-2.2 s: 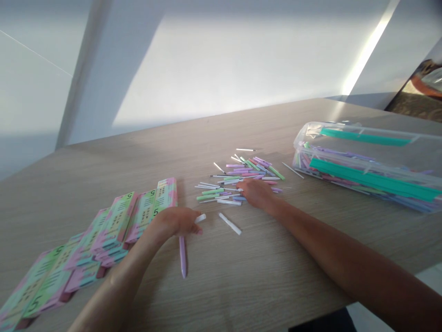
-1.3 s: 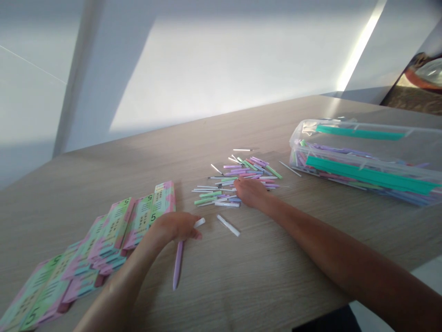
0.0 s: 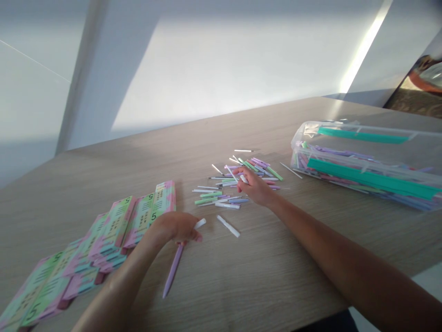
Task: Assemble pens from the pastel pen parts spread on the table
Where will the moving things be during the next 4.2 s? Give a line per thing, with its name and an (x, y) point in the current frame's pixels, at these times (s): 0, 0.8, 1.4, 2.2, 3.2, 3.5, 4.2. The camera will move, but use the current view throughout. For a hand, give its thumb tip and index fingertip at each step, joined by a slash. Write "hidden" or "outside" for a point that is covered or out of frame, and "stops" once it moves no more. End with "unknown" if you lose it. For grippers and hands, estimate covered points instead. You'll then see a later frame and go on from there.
thin white ink refill: (232, 174) (236, 197) (214, 211) (206, 216) (206, 216) (207, 216) (207, 224)
white tapered pen barrel: (243, 178) (246, 177) (235, 192) (225, 212) (229, 199) (228, 202) (214, 220)
right hand: (241, 184)/(235, 177) (238, 181)/(237, 184) (225, 195)/(223, 197) (212, 219)/(204, 208) (232, 203)/(223, 201) (231, 204)/(223, 204) (221, 223)/(211, 220)

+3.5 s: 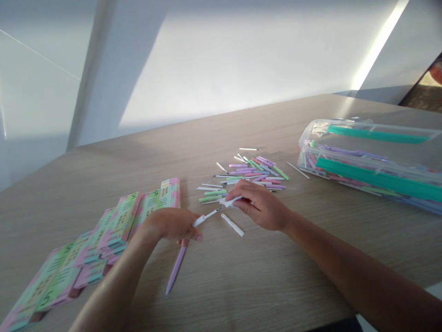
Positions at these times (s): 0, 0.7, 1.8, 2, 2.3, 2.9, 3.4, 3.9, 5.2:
white pen upper barrel: (199, 220) (204, 226) (206, 227) (205, 227) (205, 226) (199, 224) stops
white tapered pen barrel: (233, 200) (219, 218) (221, 219) (225, 216) (224, 213) (229, 204) (229, 204) (223, 215) (235, 201)
left hand: (198, 238)/(197, 241) (202, 244)/(205, 242) (203, 248)/(207, 243) (202, 248)/(205, 244) (202, 249)/(204, 245) (198, 243)/(197, 242) (197, 244)/(198, 244) (199, 249)/(201, 247) (199, 247)/(199, 246)
right hand: (236, 203)/(228, 202) (226, 221)/(216, 218) (222, 226)/(218, 223) (223, 221)/(223, 219) (223, 215)/(222, 213) (235, 202)/(225, 202) (238, 201)/(224, 200) (224, 220)/(215, 217) (237, 205)/(229, 206)

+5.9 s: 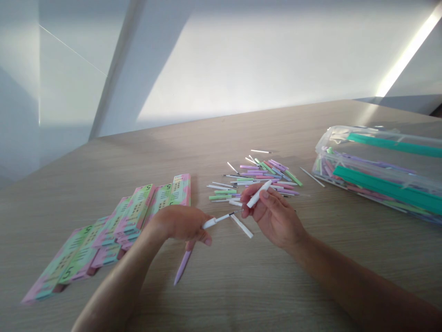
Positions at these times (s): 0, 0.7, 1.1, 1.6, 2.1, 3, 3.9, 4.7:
white tapered pen barrel: (258, 195) (253, 211) (249, 216) hidden hidden hidden hidden (265, 218)
white tapered pen barrel: hidden hidden hidden hidden hidden (276, 173) hidden (264, 207)
right hand: (262, 192)/(252, 197) (240, 220)/(238, 218) (236, 226)/(232, 213) (251, 199)/(249, 197) (281, 179)/(282, 182) (276, 175)/(274, 176) (268, 183)/(268, 183) (270, 210)/(258, 210)

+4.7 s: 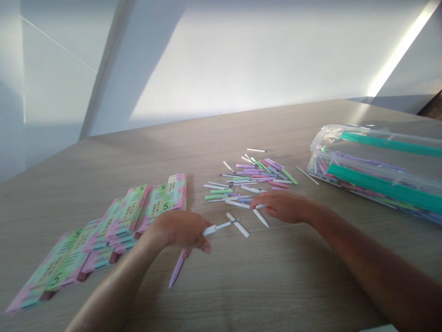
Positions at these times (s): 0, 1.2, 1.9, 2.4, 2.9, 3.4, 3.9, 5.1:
white tapered pen barrel: (260, 207) (251, 214) (254, 213) (254, 213) (254, 213) (251, 215) (250, 212) (247, 216)
right hand: (267, 209)/(255, 210) (256, 218)/(249, 215) (261, 220)/(254, 214) (267, 193)/(260, 195) (264, 200)/(259, 198) (256, 214)/(253, 215) (256, 211)/(256, 213) (250, 218)/(254, 214)

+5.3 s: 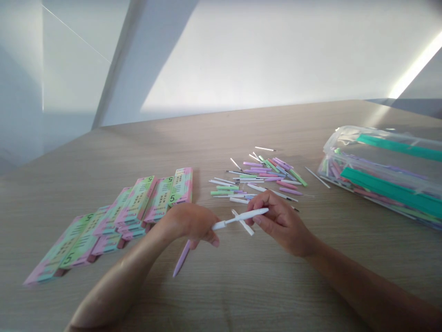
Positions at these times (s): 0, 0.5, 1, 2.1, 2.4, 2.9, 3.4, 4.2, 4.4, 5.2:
white tapered pen barrel: (253, 214) (242, 222) (242, 225) (241, 228) (244, 226) (247, 222) (254, 219) (258, 215) (260, 213) (284, 189)
left hand: (215, 245)/(217, 237) (216, 246)/(218, 237) (216, 247)/(220, 236) (218, 253)/(223, 237) (217, 253)/(223, 238) (211, 244)/(221, 237) (209, 243)/(217, 240) (207, 241)/(213, 242) stops
right hand: (255, 218)/(256, 215) (248, 225)/(246, 224) (245, 229)/(243, 228) (238, 235)/(240, 232) (242, 232)/(244, 231) (245, 227)/(241, 222) (260, 220)/(247, 222) (269, 215)/(238, 214) (269, 217)/(241, 211) (292, 179)/(273, 190)

